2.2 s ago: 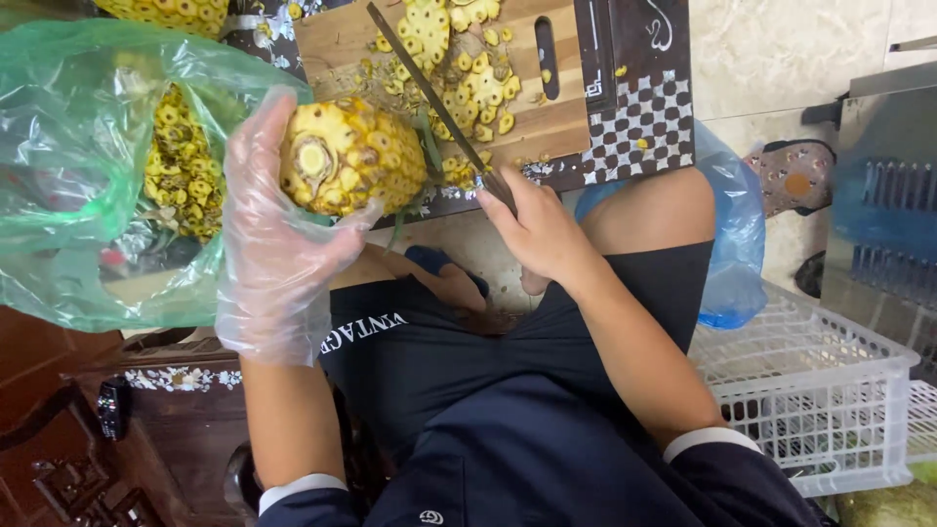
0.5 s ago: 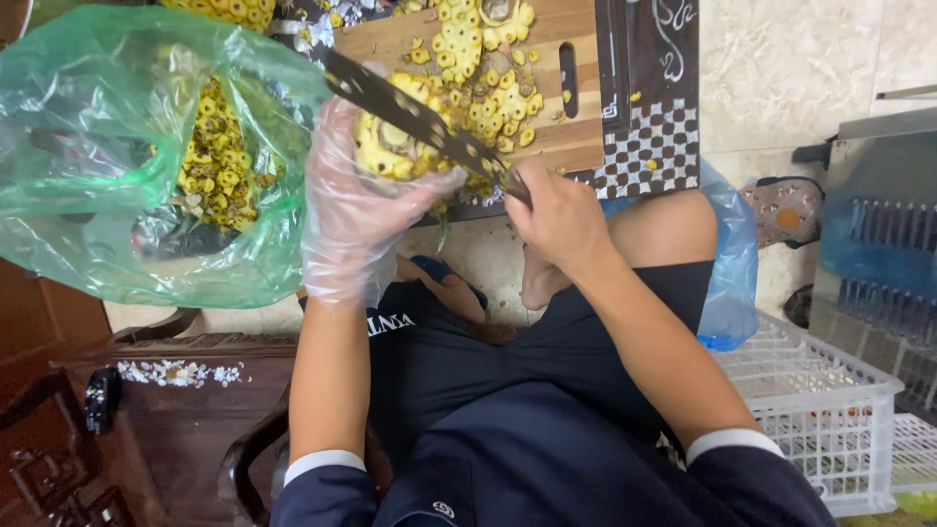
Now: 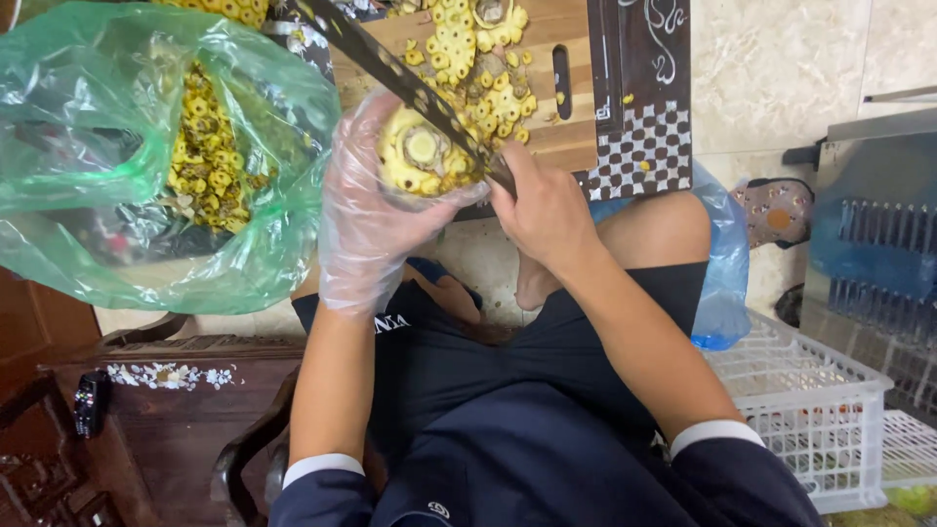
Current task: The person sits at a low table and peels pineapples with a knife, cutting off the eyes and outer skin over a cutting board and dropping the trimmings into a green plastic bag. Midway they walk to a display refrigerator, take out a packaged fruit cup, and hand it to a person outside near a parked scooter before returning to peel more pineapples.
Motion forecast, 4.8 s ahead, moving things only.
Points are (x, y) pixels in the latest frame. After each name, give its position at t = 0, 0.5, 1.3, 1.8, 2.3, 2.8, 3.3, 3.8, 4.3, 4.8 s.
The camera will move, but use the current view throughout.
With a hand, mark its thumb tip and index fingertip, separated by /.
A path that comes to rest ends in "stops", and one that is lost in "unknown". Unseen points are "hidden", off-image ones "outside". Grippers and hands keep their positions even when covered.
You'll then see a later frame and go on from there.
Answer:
partly peeled pineapple: (432, 143) (389, 133) (386, 134) (378, 146) (288, 147) (269, 212) (274, 238) (275, 232) (264, 244) (303, 191)
long kitchen knife: (413, 91) (398, 104) (513, 85) (501, 103) (596, 232) (583, 248) (575, 223) (569, 173) (467, 191) (549, 113)
left hand: (474, 186)/(389, 89) (441, 166)/(345, 92) (428, 174)/(341, 88) (428, 183)/(336, 83) (275, 154)/(225, 121) (216, 256)/(193, 194) (229, 288)/(198, 212) (235, 278)/(200, 216) (233, 298)/(177, 234) (316, 215)/(201, 149)
right hand: (495, 182)/(506, 155) (487, 190)/(500, 158) (539, 158)/(551, 157) (529, 185)/(544, 189) (588, 243)/(592, 222) (618, 263)/(630, 293) (598, 228)/(617, 261) (616, 190)/(616, 228) (515, 232)/(530, 219) (580, 183)/(584, 184)

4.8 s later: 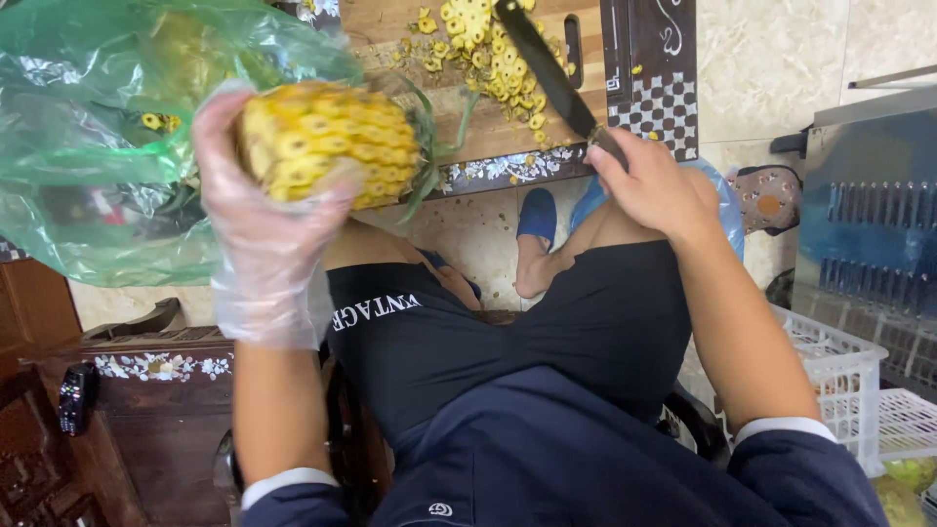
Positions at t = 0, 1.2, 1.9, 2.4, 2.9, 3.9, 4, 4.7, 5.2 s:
partly peeled pineapple: (329, 143) (380, 105) (399, 91) (396, 92) (403, 105) (397, 122) (386, 113) (412, 114) (403, 111)
long kitchen knife: (559, 88) (429, 141) (417, 84) (434, 103) (427, 93) (426, 88) (468, 104) (404, 109) (393, 103)
left hand: (343, 168)/(229, 96) (357, 89)/(337, 53) (401, 87)/(357, 32) (410, 95)/(364, 33) (388, 116)/(358, 53) (376, 124)/(340, 66) (390, 129)/(342, 60) (453, 160)/(368, 51) (441, 165)/(360, 44)
right hand: (590, 157)/(593, 160) (469, 218)/(476, 200) (455, 174)/(472, 157) (476, 196)/(491, 173) (462, 176)/(476, 158) (463, 155)/(471, 135) (483, 167)/(492, 152) (476, 213)/(482, 193) (465, 205)/(474, 183)

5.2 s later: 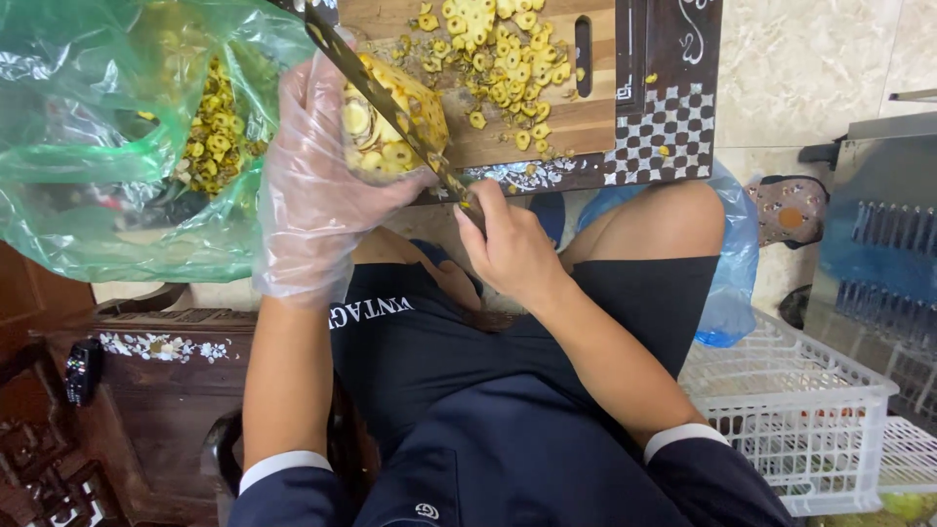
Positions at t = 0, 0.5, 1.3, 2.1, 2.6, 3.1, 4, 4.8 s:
partly peeled pineapple: (392, 120) (390, 107) (381, 94) (426, 116) (397, 123) (376, 134) (417, 88) (426, 98)
long kitchen knife: (388, 105) (405, 92) (513, 85) (507, 83) (471, 93) (438, 107) (458, 101) (465, 87)
left hand: (434, 176)/(344, 49) (432, 162)/(330, 42) (431, 141)/(320, 14) (408, 158)/(446, 44) (404, 188)/(379, 34) (361, 193)/(331, 81) (461, 141)/(404, 23) (467, 145)/(404, 40)
right hand: (459, 216)/(470, 194) (459, 194)/(473, 173) (522, 160)/(541, 138) (523, 172)/(532, 158) (499, 186)/(508, 174) (481, 207)/(489, 189) (490, 192)/(508, 177) (491, 143)/(500, 126)

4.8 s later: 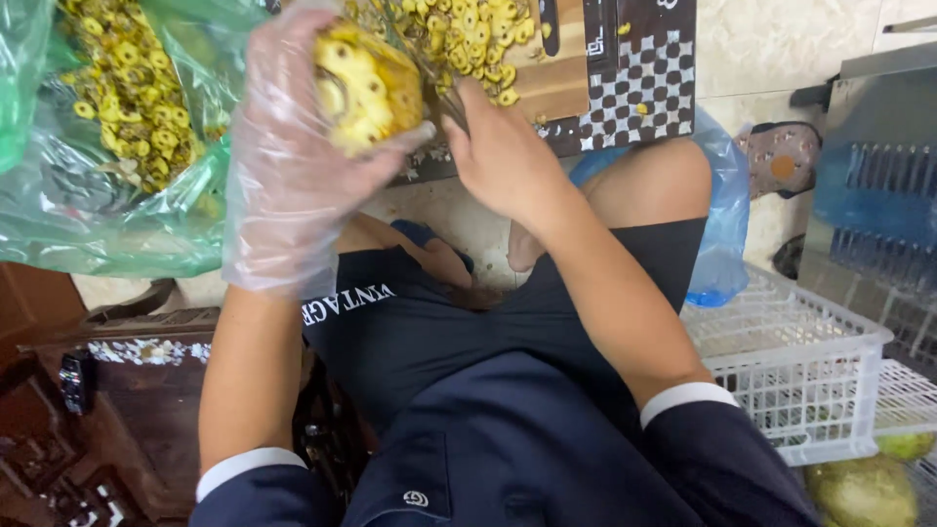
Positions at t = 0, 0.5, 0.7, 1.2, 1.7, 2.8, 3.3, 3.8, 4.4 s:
partly peeled pineapple: (369, 91) (340, 104) (337, 125) (324, 171) (317, 173) (305, 169) (306, 84) (305, 100) (342, 99)
long kitchen knife: (422, 70) (470, 70) (507, 59) (496, 72) (497, 74) (496, 71) (525, 45) (611, 13) (500, 114)
wooden cutting board: (457, 41) (457, 41) (457, 41) (457, 41) (457, 41) (457, 41) (457, 41) (451, 42) (440, 54)
left hand: (423, 137)/(332, 29) (379, 183)/(300, 37) (367, 171)/(292, 65) (345, 229)/(283, 139) (348, 228)/(274, 113) (303, 107)/(269, 81) (158, 30)/outside (94, 2)/(171, 66) outside
right hand: (455, 129)/(464, 109) (495, 150)/(500, 126) (511, 129)/(516, 125) (504, 139)/(514, 144) (500, 142)/(506, 148) (501, 142)/(509, 148) (520, 128)/(528, 132) (561, 110)/(606, 65) (523, 177)/(514, 183)

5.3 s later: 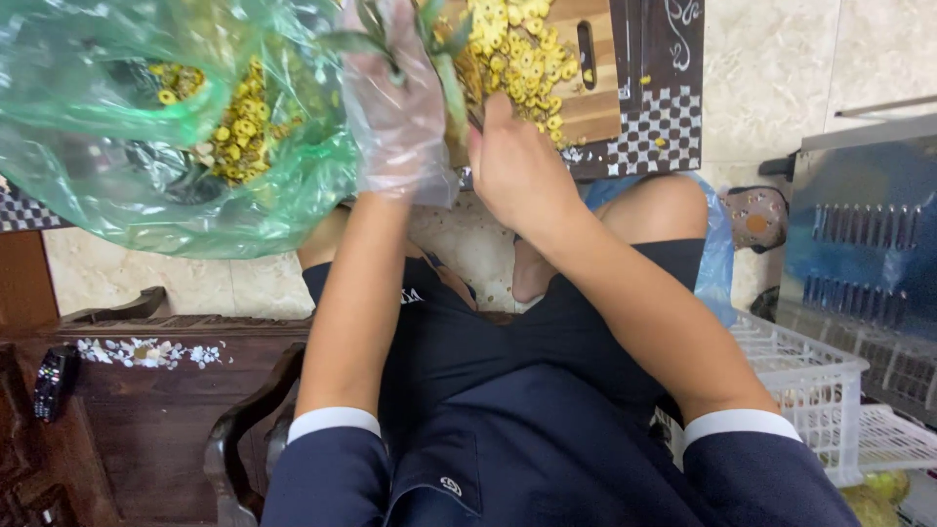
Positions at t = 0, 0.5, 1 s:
left hand: (404, 17)/(392, 1) (407, 32)/(405, 5) (419, 37)/(405, 18)
right hand: (474, 135)/(499, 129) (471, 117)/(496, 112) (490, 139)/(519, 133)

